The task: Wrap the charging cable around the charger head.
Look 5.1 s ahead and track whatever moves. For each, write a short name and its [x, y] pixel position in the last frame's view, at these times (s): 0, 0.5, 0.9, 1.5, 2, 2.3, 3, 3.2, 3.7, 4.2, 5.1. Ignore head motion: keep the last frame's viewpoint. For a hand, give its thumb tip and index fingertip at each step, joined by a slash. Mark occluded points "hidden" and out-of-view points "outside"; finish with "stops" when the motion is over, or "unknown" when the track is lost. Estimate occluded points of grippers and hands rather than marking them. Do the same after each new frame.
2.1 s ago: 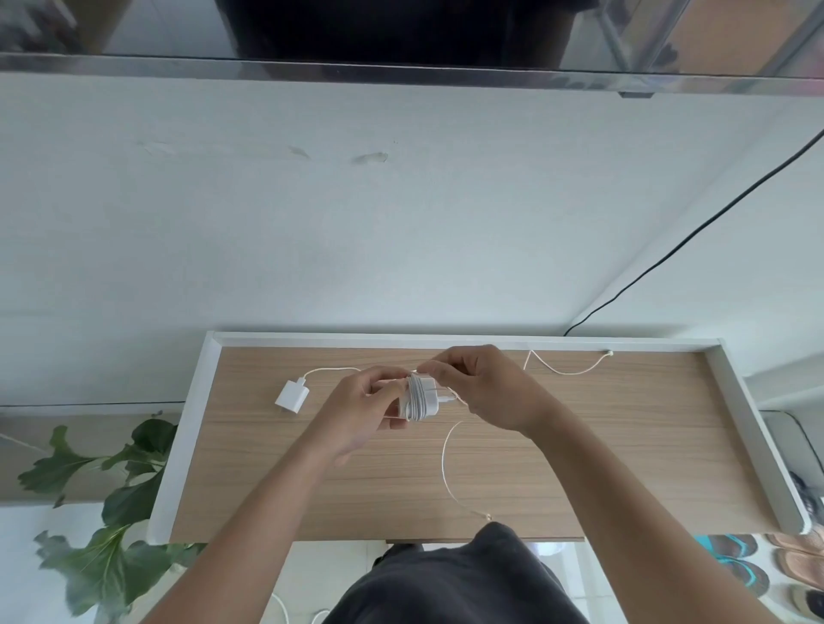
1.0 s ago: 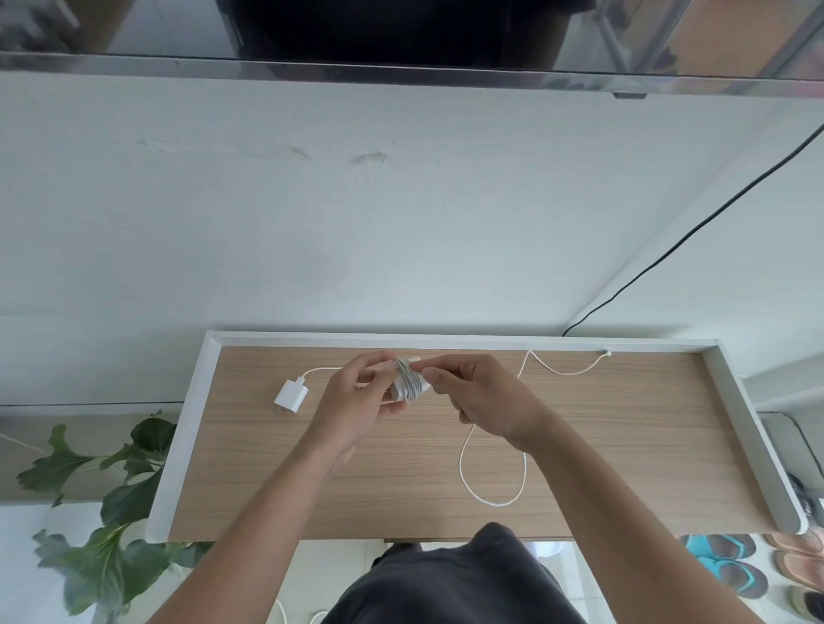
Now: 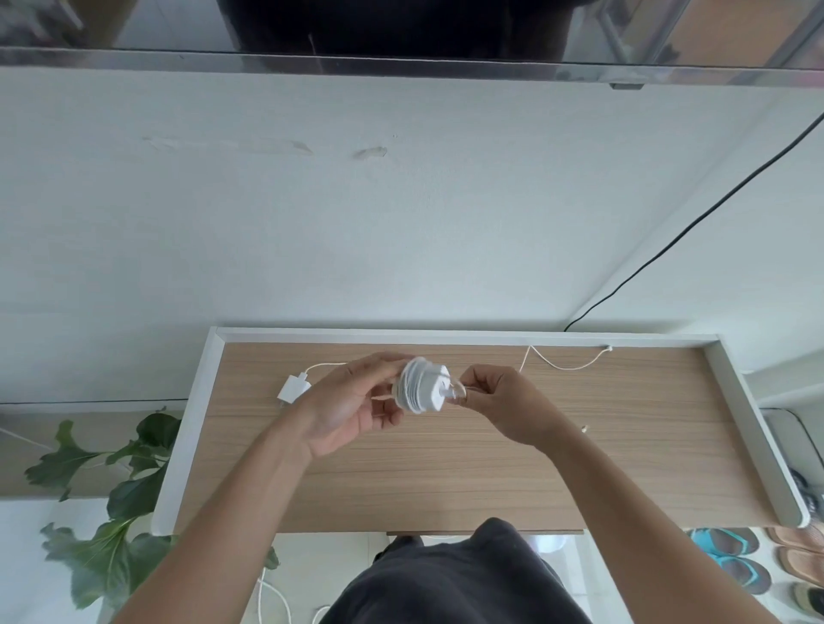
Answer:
white charger with thickly coiled cable: [422, 386] [424, 395] [407, 364] [427, 401] [441, 430] [433, 421] [433, 403] [429, 399] [417, 372] [412, 352] [405, 352]
left hand: [409, 367]/[424, 369] [412, 376]/[413, 378] [390, 350]/[388, 357] [421, 381]/[435, 391] [426, 409]/[438, 421] [417, 402]/[434, 403] [415, 388]/[428, 379] [412, 382]/[427, 374] [399, 369]/[408, 363] [396, 353]/[399, 344] [394, 351]/[397, 335]
right hand: [444, 393]/[466, 405] [445, 363]/[443, 380] [435, 375]/[426, 388] [455, 390]/[455, 407] [448, 377]/[438, 396] [462, 397]/[454, 396] [461, 371]/[459, 380] [457, 380]/[456, 387] [438, 364]/[434, 353] [436, 333]/[442, 334] [431, 338]/[431, 355]

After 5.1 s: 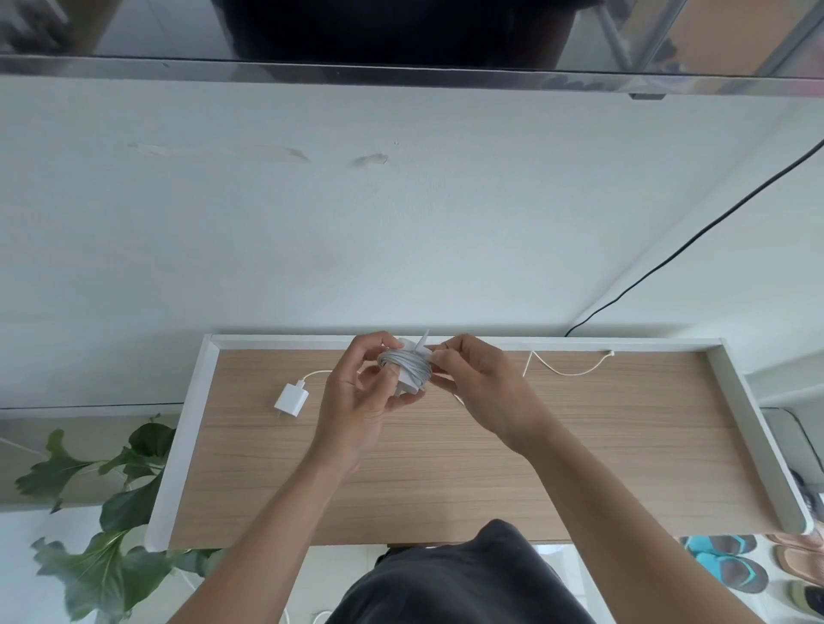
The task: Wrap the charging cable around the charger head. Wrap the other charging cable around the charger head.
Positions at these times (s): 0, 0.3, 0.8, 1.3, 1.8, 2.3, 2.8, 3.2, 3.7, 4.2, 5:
white charger with thickly coiled cable: [407, 367] [411, 371] [370, 390] [314, 436] [278, 446] stops
white square charger with thin cable: [292, 399] [292, 399] [292, 399] [292, 399] [292, 399] [290, 400] [323, 374] [382, 358] [508, 386] [578, 463] [716, 518]
left hand: [395, 366]/[399, 350] [399, 373]/[401, 356] [359, 396]/[354, 377] [296, 445]/[290, 437] [261, 453]/[262, 447] [300, 405]/[273, 394] [332, 385]/[309, 380] [375, 374]/[369, 362] [513, 415]/[496, 390] [570, 469]/[561, 456] [707, 538]/[703, 496]
right hand: [435, 354]/[434, 371] [435, 364]/[428, 374] [381, 391]/[381, 387] [328, 429]/[328, 434] [367, 397]/[367, 375] [366, 404]/[370, 382] [389, 397]/[399, 386] [424, 351]/[413, 350] [537, 424]/[528, 446] [661, 510]/[657, 532] [768, 487]/[740, 480]

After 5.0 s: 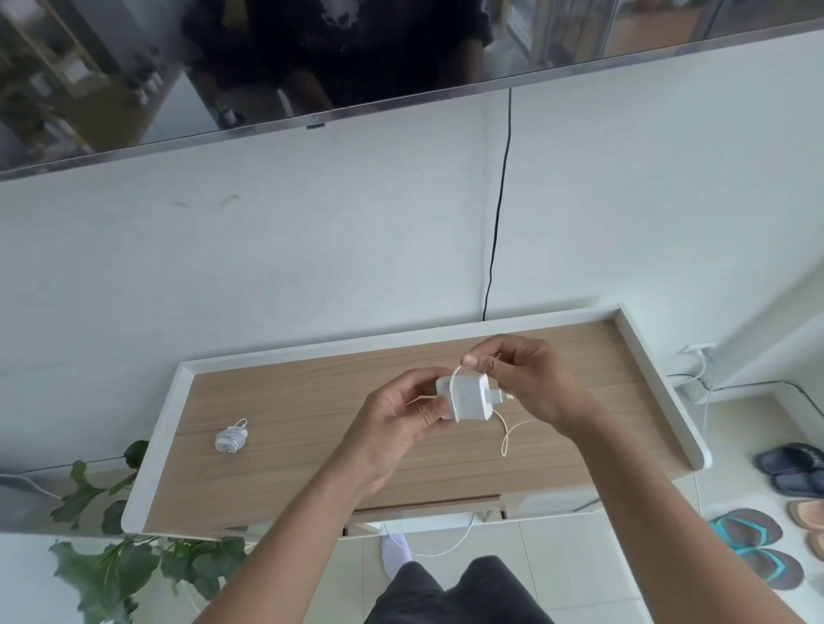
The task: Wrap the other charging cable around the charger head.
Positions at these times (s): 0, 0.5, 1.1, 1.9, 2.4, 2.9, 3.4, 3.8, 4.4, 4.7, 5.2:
white square charger with thin cable: [466, 398] [441, 354] [465, 384] [461, 359] [458, 371] [470, 378] [415, 327] [365, 312] [324, 317] [313, 294] [301, 299]
left hand: [446, 407]/[450, 381] [430, 365]/[423, 355] [444, 383]/[448, 356] [443, 363]/[439, 353] [441, 375]/[444, 353] [442, 377]/[450, 354] [395, 333]/[398, 330] [358, 312]/[359, 303] [304, 316]/[325, 308] [293, 296]/[309, 293] [298, 301]/[299, 289]
right hand: [466, 357]/[469, 363] [457, 391]/[456, 406] [475, 360]/[485, 366] [467, 387]/[468, 412] [477, 354]/[476, 374] [468, 345]/[473, 354] [427, 345]/[423, 361] [382, 306]/[378, 320] [328, 290]/[327, 300] [325, 301]/[337, 324] [307, 295]/[310, 315]

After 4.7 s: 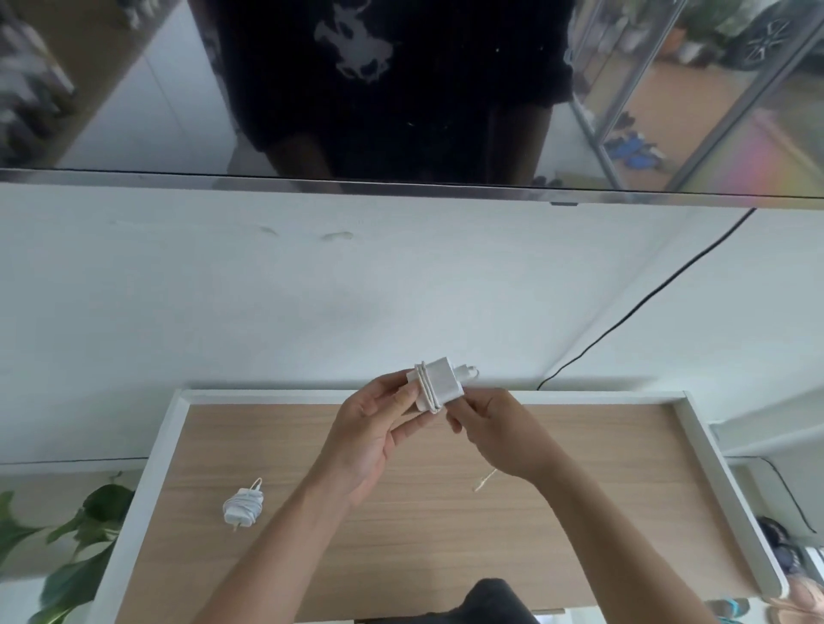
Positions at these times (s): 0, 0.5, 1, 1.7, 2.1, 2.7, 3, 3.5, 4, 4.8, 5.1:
white square charger with thin cable: [436, 385] [429, 396] [446, 440] [421, 408] [411, 408] [415, 426] [418, 425] [409, 414] [390, 419] [403, 431] [400, 442]
left hand: [414, 387]/[423, 377] [417, 393]/[416, 375] [420, 430]/[436, 400] [402, 404]/[428, 401] [392, 398]/[423, 403] [401, 416]/[421, 420] [404, 414]/[423, 417] [394, 409]/[401, 405] [374, 406]/[399, 415] [371, 421]/[380, 425] [373, 448]/[375, 440]
right hand: [450, 396]/[465, 432] [445, 397]/[443, 423] [452, 386]/[463, 398] [472, 404]/[449, 416] [452, 416]/[450, 425] [437, 434]/[436, 427] [438, 409]/[442, 423] [436, 409]/[438, 417] [421, 429]/[416, 434] [415, 427]/[418, 433] [403, 459]/[402, 443]

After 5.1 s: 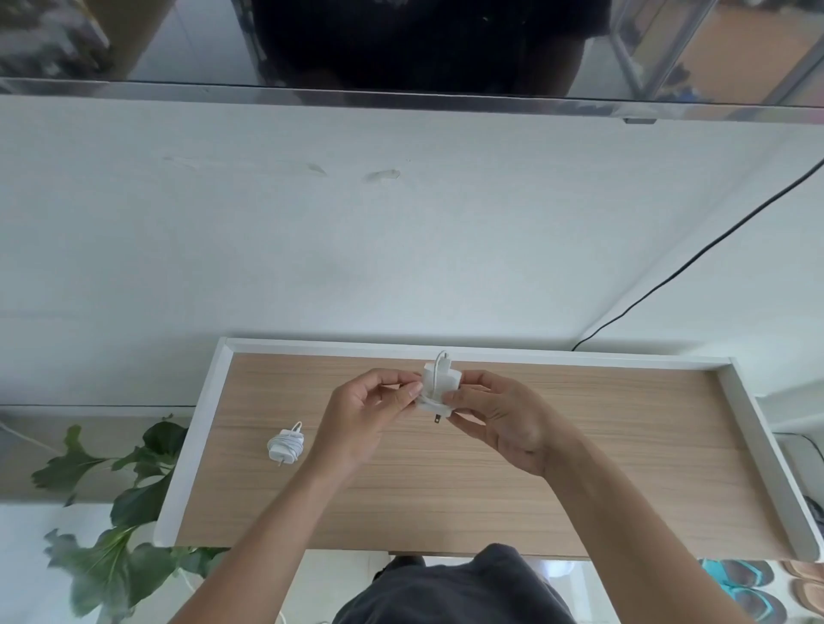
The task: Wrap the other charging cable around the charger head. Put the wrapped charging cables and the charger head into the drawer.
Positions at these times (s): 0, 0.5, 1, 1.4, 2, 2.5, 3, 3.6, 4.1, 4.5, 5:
white square charger with thin cable: [439, 387] [400, 437] [364, 439] [364, 430] stops
white drawer with wooden front: hidden hidden hidden hidden [482, 550] [482, 550] [475, 554] [477, 572] [467, 584] stops
left hand: [415, 389]/[417, 382] [395, 447]/[389, 426] [341, 461]/[356, 430] [337, 457]/[340, 433] [382, 578]/[387, 556] [396, 580]/[398, 579] [398, 579]/[390, 559] outside outside [309, 506]/[309, 491] [305, 457]/[272, 431]
right hand: [444, 401]/[442, 387] [403, 439]/[407, 435] [367, 453]/[364, 439] [382, 467]/[392, 435] [528, 574]/[527, 546] [575, 577]/[597, 566] [579, 578]/[589, 589] outside outside [424, 518]/[434, 498] [351, 453]/[363, 411]

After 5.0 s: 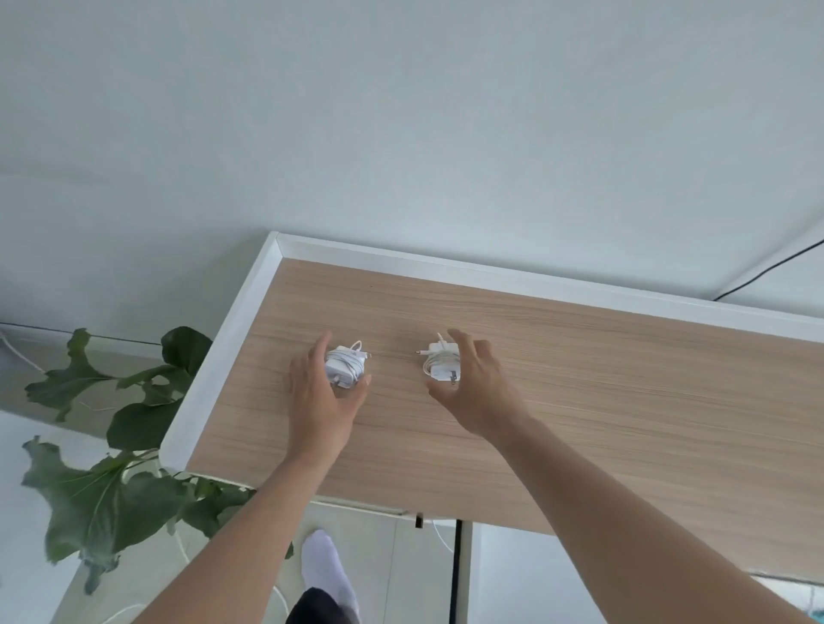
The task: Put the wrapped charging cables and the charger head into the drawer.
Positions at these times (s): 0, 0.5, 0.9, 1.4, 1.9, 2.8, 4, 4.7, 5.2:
white charger with thickly coiled cable: [344, 365] [355, 386] [440, 455] outside outside [583, 587] [583, 587] hidden hidden
white square charger with thin cable: [443, 362] [458, 381] [563, 454] outside outside [629, 561] [665, 590] hidden hidden
white drawer with wooden front: [534, 579] [534, 579] [534, 579] [534, 579] [534, 579] [534, 579] [593, 605] [580, 552] [572, 559]
left hand: [367, 380]/[328, 340] [380, 396]/[349, 367] [466, 468]/[430, 427] outside/[533, 610] outside/[551, 593] [553, 587]/[538, 538] outside/[530, 545] [524, 547]/[493, 473] [542, 480]/[488, 411]
right hand: [431, 380]/[449, 331] [446, 397]/[467, 351] [546, 483]/[574, 429] outside/[702, 612] outside/[667, 615] [611, 589]/[638, 541] outside/[683, 592] [636, 564]/[660, 493] [623, 503]/[651, 456]

